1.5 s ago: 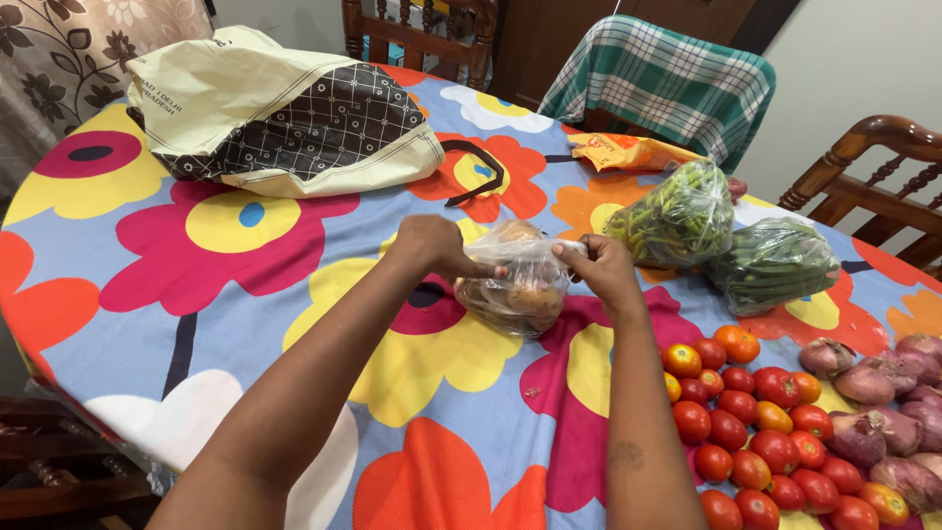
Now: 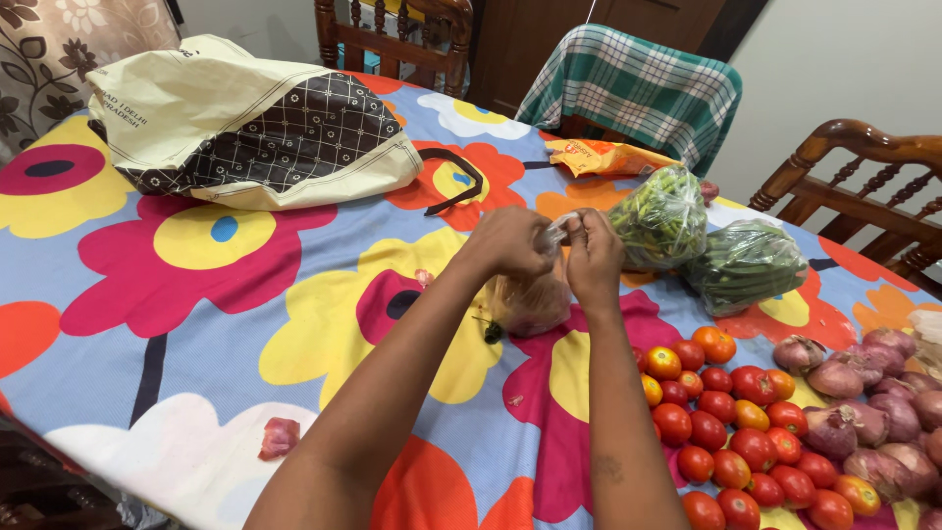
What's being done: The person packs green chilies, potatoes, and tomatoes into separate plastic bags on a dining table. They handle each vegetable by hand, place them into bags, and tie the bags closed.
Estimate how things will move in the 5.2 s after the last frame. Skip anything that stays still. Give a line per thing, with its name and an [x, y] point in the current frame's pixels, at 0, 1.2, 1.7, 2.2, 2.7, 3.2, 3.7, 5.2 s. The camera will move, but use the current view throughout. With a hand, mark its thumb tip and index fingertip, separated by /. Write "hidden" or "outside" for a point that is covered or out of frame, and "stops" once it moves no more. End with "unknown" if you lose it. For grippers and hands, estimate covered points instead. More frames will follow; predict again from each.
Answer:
clear bag of potatoes: [530, 294] [529, 296] [540, 281] [546, 284] [536, 274] [525, 272] [536, 277] [530, 289]
left hand: [543, 256]/[539, 243] [537, 252]/[521, 241] [540, 234]/[547, 238] [553, 239]/[547, 234] [516, 234]/[515, 227] [530, 226]/[520, 231] [563, 223]/[554, 212] [554, 232]/[530, 220]
right hand: [574, 216]/[571, 219] [546, 273]/[559, 229] [555, 243]/[566, 227] [564, 231]/[573, 251] [571, 244]/[572, 265] [567, 234]/[575, 251] [569, 205]/[574, 210] [561, 240]/[578, 236]

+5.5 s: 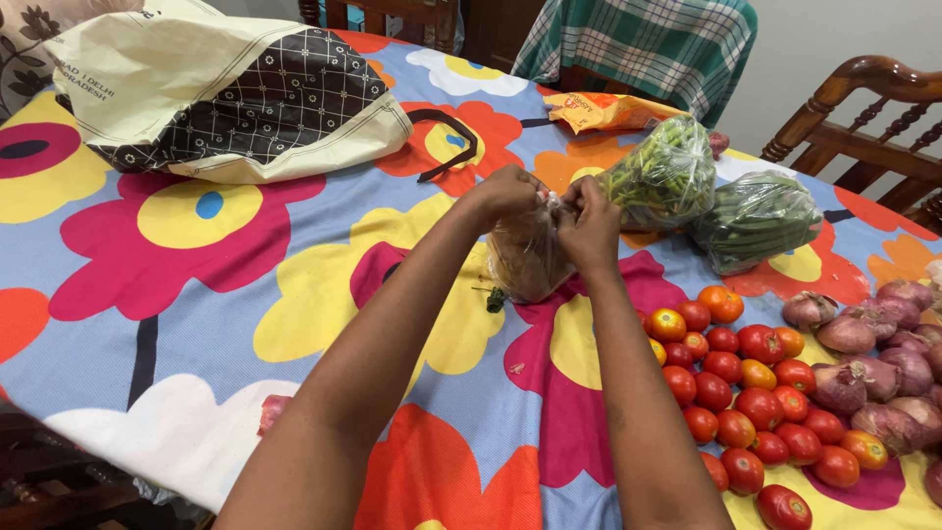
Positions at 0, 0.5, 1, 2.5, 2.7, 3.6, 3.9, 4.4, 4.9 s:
clear bag of potatoes: [530, 253] [527, 252] [533, 253] [531, 242] [532, 239] [558, 179] [558, 182] [554, 200] [554, 200]
left hand: [543, 199]/[547, 203] [548, 197]/[542, 196] [547, 191]/[545, 190] [506, 186]/[495, 153] [507, 230]/[475, 179] [542, 193]/[532, 138] [544, 199]/[528, 144] [675, 233]/[673, 177] [882, 375]/[912, 335]
right hand: [564, 204]/[572, 198] [551, 205]/[561, 201] [566, 200]/[565, 205] [573, 211]/[582, 212] [578, 228]/[600, 217] [579, 198]/[604, 170] [583, 218]/[607, 181] [683, 248]/[705, 210] outside

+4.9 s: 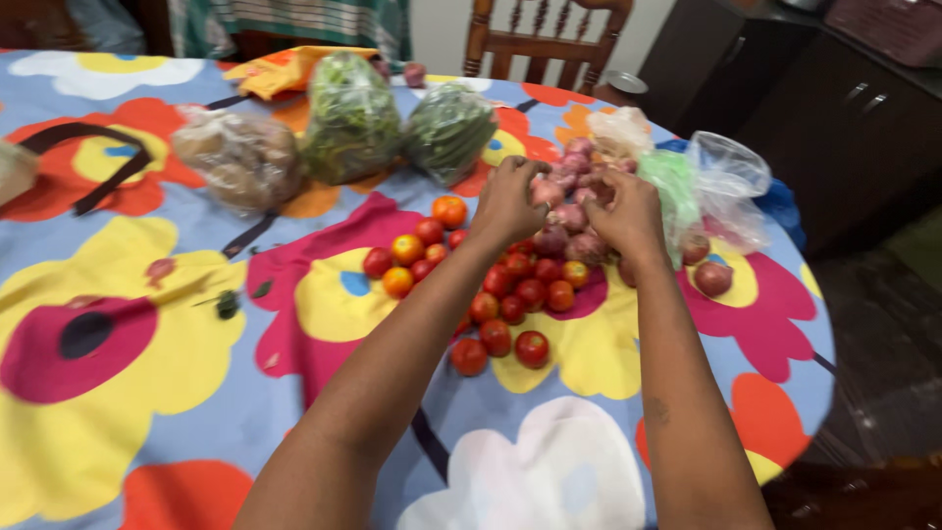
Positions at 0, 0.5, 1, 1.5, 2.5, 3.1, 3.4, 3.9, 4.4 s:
thin clear plastic bag: [726, 180] [726, 180] [726, 180] [692, 191] [691, 206] [702, 206] [703, 206] [705, 190] [705, 190]
blue plastic bag: [777, 206] [777, 206] [777, 206] [777, 206] [750, 174] [763, 188] [768, 198] [783, 221] [813, 209]
left hand: [542, 207]/[545, 171] [645, 230]/[657, 204] [673, 222]/[683, 190] [680, 224]/[689, 186] [671, 218]/[680, 183] [647, 207]/[654, 176] [665, 216]/[672, 188] [666, 245]/[688, 209] [669, 244]/[681, 202]
right hand: [582, 199]/[584, 183] [762, 235]/[766, 224] [753, 192]/[781, 181] [698, 193]/[710, 198] [695, 219]/[715, 199] [714, 217]/[717, 220] [708, 225]/[711, 224] [728, 220]/[729, 218] [741, 219]/[742, 205]

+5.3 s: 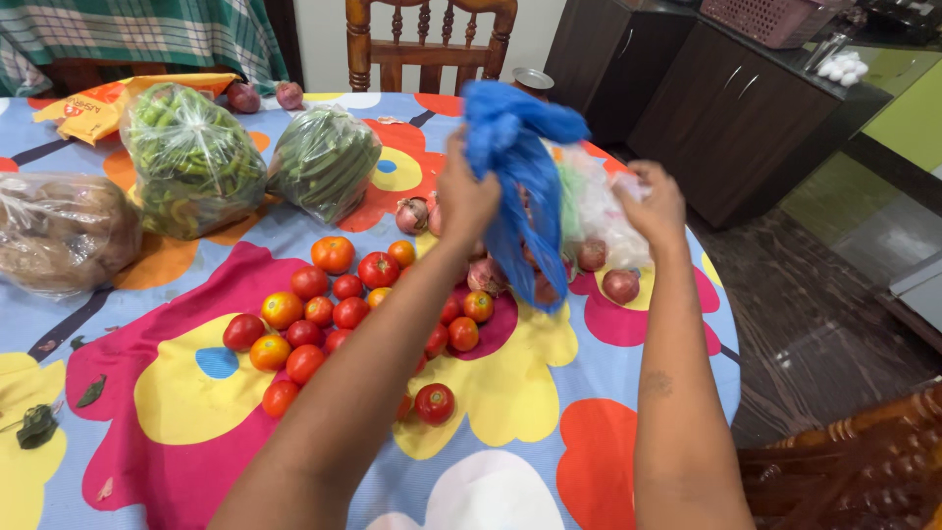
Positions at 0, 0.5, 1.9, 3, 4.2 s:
thin clear plastic bag: [606, 206] [656, 235] [676, 271] [657, 273] [668, 260]
blue plastic bag: [521, 177] [452, 181] [458, 202] [434, 212] [457, 216]
left hand: [486, 176]/[465, 129] [434, 189]/[425, 137] [441, 197]/[432, 163] [445, 242]/[418, 149] [472, 200]/[497, 153]
right hand: [610, 187]/[628, 164] [602, 283]/[638, 250] [647, 242]/[666, 237] [474, 182]/[469, 178] [627, 273]/[683, 242]

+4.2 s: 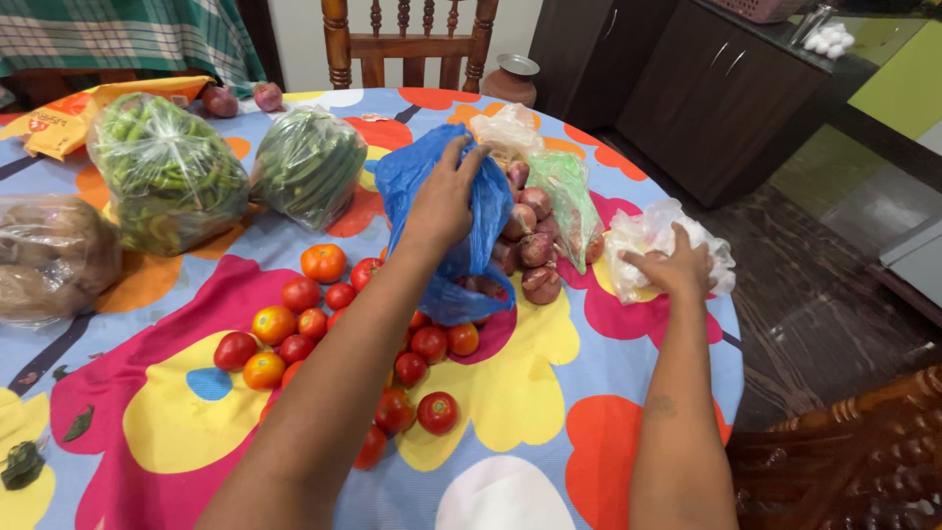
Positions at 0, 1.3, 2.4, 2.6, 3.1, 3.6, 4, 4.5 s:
thin clear plastic bag: [665, 247] [695, 261] [634, 192] [633, 195] [676, 184] [544, 183] [370, 211] [226, 254]
blue plastic bag: [446, 213] [594, 236] [559, 250] [550, 240] [573, 240] stops
red onion: hidden hidden [606, 259] [608, 252] [600, 257] [592, 261] stops
left hand: [461, 196]/[485, 145] [601, 293]/[617, 275] [598, 317]/[591, 305] [605, 249]/[597, 236] [590, 270]/[591, 234] [542, 198]/[518, 149] [310, 163]/[294, 164] [311, 272]/[290, 174]
right hand: [623, 260]/[679, 225] [670, 268]/[669, 268] [628, 210]/[629, 228] [623, 216]/[620, 228] [699, 193]/[681, 182] [580, 172]/[553, 175] [494, 165]/[484, 163] [349, 162]/[347, 166]

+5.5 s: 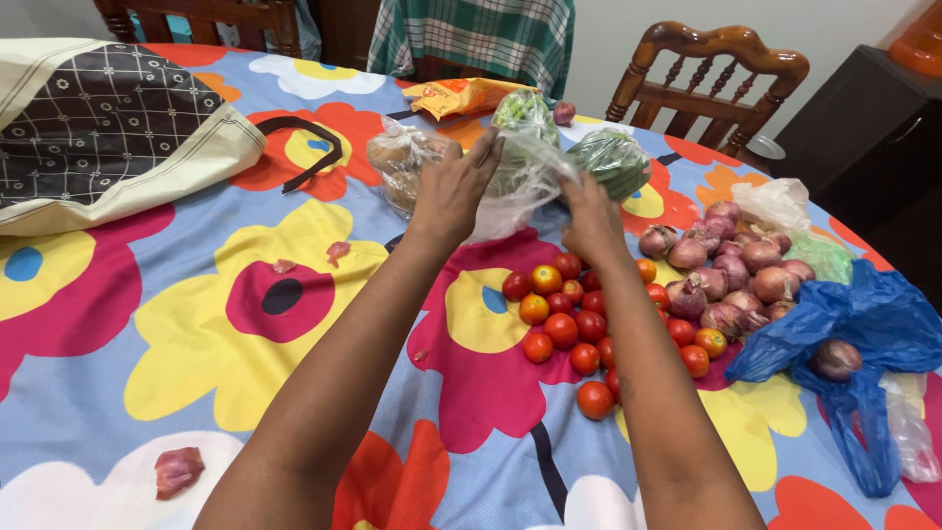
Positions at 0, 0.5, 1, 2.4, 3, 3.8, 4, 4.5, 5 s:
thin clear plastic bag: [515, 184] [515, 192] [501, 209] [494, 221] [497, 228] [482, 220] [482, 220] [492, 216] [494, 224]
handful of tomatoes: [531, 283] [531, 283] [531, 283] [514, 234] [489, 230] hidden hidden hidden hidden
handful of tomatoes: [561, 319] [561, 319] [561, 319] [561, 319] [561, 319] [490, 230] [489, 214] [491, 222] [494, 231]
large orange tomato: [590, 254] [590, 254] [590, 254] [590, 254] [590, 254] [590, 254] [590, 254] [590, 254] [585, 236]
left hand: [460, 190]/[497, 135] [493, 196]/[524, 141] [486, 238]/[502, 153] [491, 260]/[469, 179] [477, 260]/[466, 175] [488, 255]/[458, 173] [470, 255]/[452, 174] [488, 256]/[465, 173] [483, 256]/[464, 176]
right hand: [565, 230]/[553, 180] [540, 231]/[541, 205] [545, 206]/[535, 199] [523, 202]/[511, 215] [559, 278]/[561, 250] [492, 216]/[493, 208] [492, 218]/[492, 202] [495, 258]/[483, 232] [572, 253]/[583, 224]

